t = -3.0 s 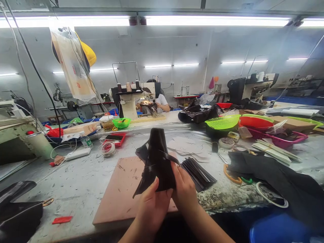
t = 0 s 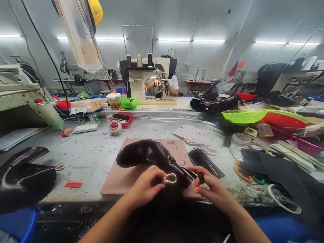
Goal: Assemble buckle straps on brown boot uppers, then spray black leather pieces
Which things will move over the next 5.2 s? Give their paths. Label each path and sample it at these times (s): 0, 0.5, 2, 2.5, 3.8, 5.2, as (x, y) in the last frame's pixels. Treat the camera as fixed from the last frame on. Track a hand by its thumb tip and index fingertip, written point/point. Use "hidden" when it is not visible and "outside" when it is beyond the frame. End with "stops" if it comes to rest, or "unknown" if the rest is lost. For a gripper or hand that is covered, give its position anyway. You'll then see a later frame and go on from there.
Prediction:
brown boot upper with buckle strap: (157, 162) (151, 168) (147, 174) (150, 174) (151, 169) (161, 174)
left hand: (163, 184)/(167, 180) (150, 191)/(150, 184) (159, 200)/(162, 198) (157, 200)/(154, 189) (162, 202)/(155, 192) (175, 214)/(173, 211)
right hand: (193, 184)/(193, 189) (165, 184)/(163, 185) (163, 196)/(165, 191) (175, 178)/(167, 175) (167, 207)/(159, 212) (183, 213)/(179, 213)

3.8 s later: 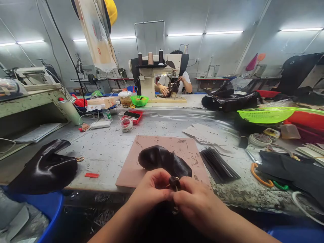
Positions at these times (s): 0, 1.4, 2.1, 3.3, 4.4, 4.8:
brown boot upper with buckle strap: (166, 164) (176, 170) (177, 168) (176, 167) (184, 184) (164, 154)
left hand: (179, 196)/(171, 186) (190, 209)/(188, 206) (195, 199)/(191, 203) (189, 184)/(187, 189) (188, 163)/(183, 160) (175, 172)/(175, 170)
right hand: (183, 202)/(175, 205) (199, 209)/(194, 208) (195, 203)/(196, 215) (193, 193)/(202, 211) (215, 193)/(208, 189) (226, 157)/(221, 156)

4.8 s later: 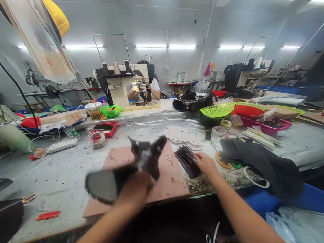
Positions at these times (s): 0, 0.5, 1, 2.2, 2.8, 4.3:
brown boot upper with buckle strap: (136, 169) (143, 182) (135, 185) (135, 185) (148, 170) (143, 204)
narrow dark reinforcement strip: hidden hidden (169, 192) (125, 209) (116, 201) hidden
left hand: (149, 185)/(149, 182) (169, 207)/(165, 196) (161, 196)/(162, 196) (117, 171)/(122, 173) (104, 182)/(103, 184) (119, 189)/(122, 190)
right hand: (196, 155)/(193, 155) (188, 150)/(188, 150) (168, 185)/(168, 186) (171, 231)/(167, 232) (153, 167)/(153, 167) (155, 208)/(156, 200)

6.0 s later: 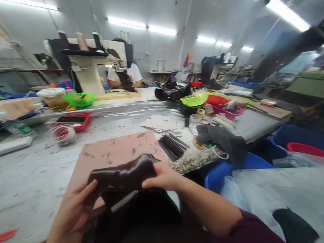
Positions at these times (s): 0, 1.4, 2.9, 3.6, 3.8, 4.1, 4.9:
brown boot upper with buckle strap: (127, 181) (128, 163) stops
black fabric boot lining: hidden (264, 135) (269, 195) (239, 166) (239, 172) (210, 148) (190, 138)
left hand: (100, 179)/(99, 173) (206, 153)/(195, 139) (270, 181)/(252, 166) (237, 144)/(228, 138) (237, 147)/(229, 136) (195, 120)/(191, 117) (172, 120)/(167, 120)
right hand: (140, 185)/(142, 179) (252, 150)/(246, 139) (317, 162)/(268, 149) (263, 140)/(261, 143) (242, 131)/(246, 135) (241, 154)/(235, 148) (221, 159)/(212, 153)

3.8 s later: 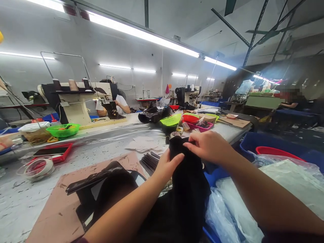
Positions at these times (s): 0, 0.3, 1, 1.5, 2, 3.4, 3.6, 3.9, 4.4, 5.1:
brown boot upper with buckle strap: (104, 188) (104, 188) (104, 188) (104, 188) (104, 188) (106, 196) (106, 202) (97, 204) (96, 199) (100, 202)
black fabric boot lining: (188, 175) (172, 160) (157, 154) (172, 169) (162, 176) hidden (117, 227) (101, 228) (103, 181) (105, 178)
left hand: (183, 155)/(182, 148) (158, 139)/(156, 137) (143, 142)/(140, 141) (168, 155)/(164, 151) (162, 184)/(158, 162) unknown
right hand: (184, 143)/(189, 146) (187, 160)/(189, 157) (177, 167)/(175, 165) (195, 160)/(187, 151) (158, 166)/(160, 163) (118, 190)/(118, 184) (118, 191)/(118, 184) (117, 192)/(114, 182) (118, 200)/(121, 203) (114, 205)/(118, 215)

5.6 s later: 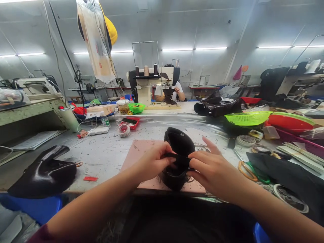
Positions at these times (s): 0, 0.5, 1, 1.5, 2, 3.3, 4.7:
brown boot upper with buckle strap: (176, 169) (175, 170) (173, 168) (177, 172) (179, 180) (183, 196) (198, 185)
black fabric boot lining: (179, 148) (177, 143) (174, 142) (176, 146) (180, 149) (183, 175) (197, 166)
left hand: (176, 161)/(173, 158) (176, 158)/(176, 153) (174, 156)/(171, 157) (169, 167)/(164, 167) (172, 171)/(169, 169) (168, 186)/(177, 179) (197, 174)/(192, 171)
right hand: (190, 168)/(194, 173) (189, 154)/(194, 161) (186, 155)/(191, 160) (182, 160)/(190, 163) (183, 165)/(189, 171) (189, 174)/(200, 180) (205, 169)/(215, 172)

